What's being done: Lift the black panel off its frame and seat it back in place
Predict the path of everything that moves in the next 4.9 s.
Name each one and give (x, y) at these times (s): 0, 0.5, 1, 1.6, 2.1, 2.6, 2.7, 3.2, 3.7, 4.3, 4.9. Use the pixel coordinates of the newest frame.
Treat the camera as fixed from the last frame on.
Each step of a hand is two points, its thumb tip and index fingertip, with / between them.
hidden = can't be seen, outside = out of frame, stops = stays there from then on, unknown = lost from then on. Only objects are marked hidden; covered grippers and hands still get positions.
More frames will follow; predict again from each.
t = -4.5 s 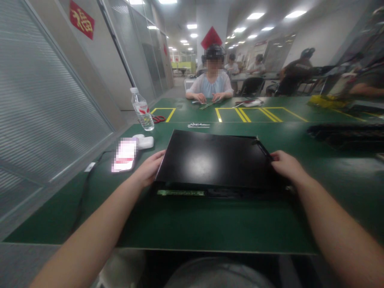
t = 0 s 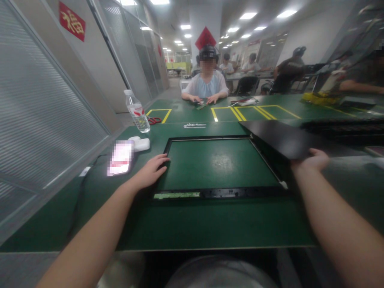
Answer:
black flat panel: (292, 138) (289, 138) (270, 138) (245, 138) (216, 153) (206, 152) (205, 152) (207, 153) (210, 156) (211, 159) (213, 160)
left hand: (169, 167)/(171, 162) (167, 167)/(171, 162) (166, 162)/(169, 155) (161, 153)/(163, 147) (154, 153)/(159, 148) (153, 153)/(154, 146) (153, 154)/(153, 145) (153, 153)/(151, 146) (160, 158)/(156, 151) (168, 161)/(163, 154) (170, 162)/(165, 156)

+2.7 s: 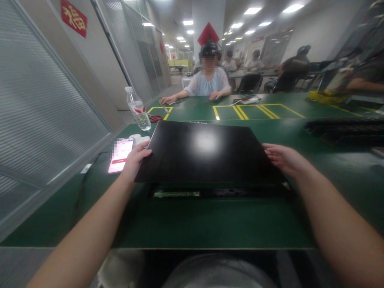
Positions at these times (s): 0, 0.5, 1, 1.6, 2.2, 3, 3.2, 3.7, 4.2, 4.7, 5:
black flat panel: (206, 150) (207, 151) (210, 154) (212, 158) stops
left hand: (153, 152)/(153, 143) (153, 151)/(151, 144) (160, 156)/(156, 148) (168, 159)/(163, 152) (170, 160)/(165, 154) (169, 158)/(167, 152) (168, 157)/(167, 150) stops
right hand: (265, 151)/(262, 146) (267, 149)/(265, 143) (269, 150)/(269, 145) (271, 151)/(271, 145) (271, 153)/(267, 148) (267, 154)/(264, 152) stops

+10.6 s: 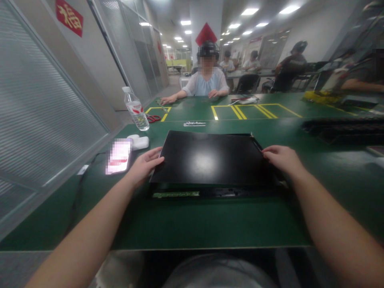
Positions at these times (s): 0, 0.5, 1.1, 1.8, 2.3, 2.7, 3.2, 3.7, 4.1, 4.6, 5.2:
left hand: (167, 160)/(165, 148) (168, 161)/(166, 152) (171, 165)/(168, 158) (170, 167)/(167, 159) (169, 164)/(168, 159) (170, 165)/(168, 159) (169, 166)/(167, 157) (175, 180)/(174, 156) (167, 188)/(177, 164) (167, 187)/(179, 168) (168, 186)/(178, 172)

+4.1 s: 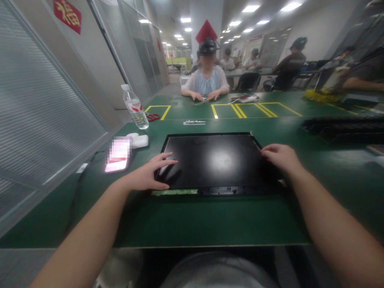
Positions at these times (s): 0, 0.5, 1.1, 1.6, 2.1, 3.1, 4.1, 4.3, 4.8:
left hand: (167, 187)/(176, 163) (167, 185)/(179, 166) (167, 184)/(177, 171) (168, 185)/(177, 169) (168, 185)/(176, 170) (161, 161)/(167, 158) (160, 162)/(165, 156) (158, 161)/(161, 153) (159, 160)/(164, 157)

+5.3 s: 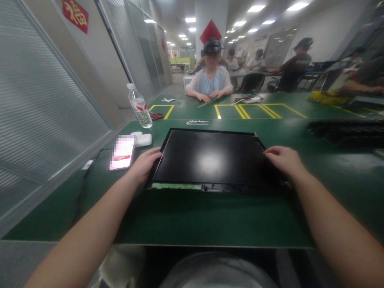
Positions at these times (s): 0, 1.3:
left hand: (163, 156)/(167, 148) (166, 160)/(161, 162)

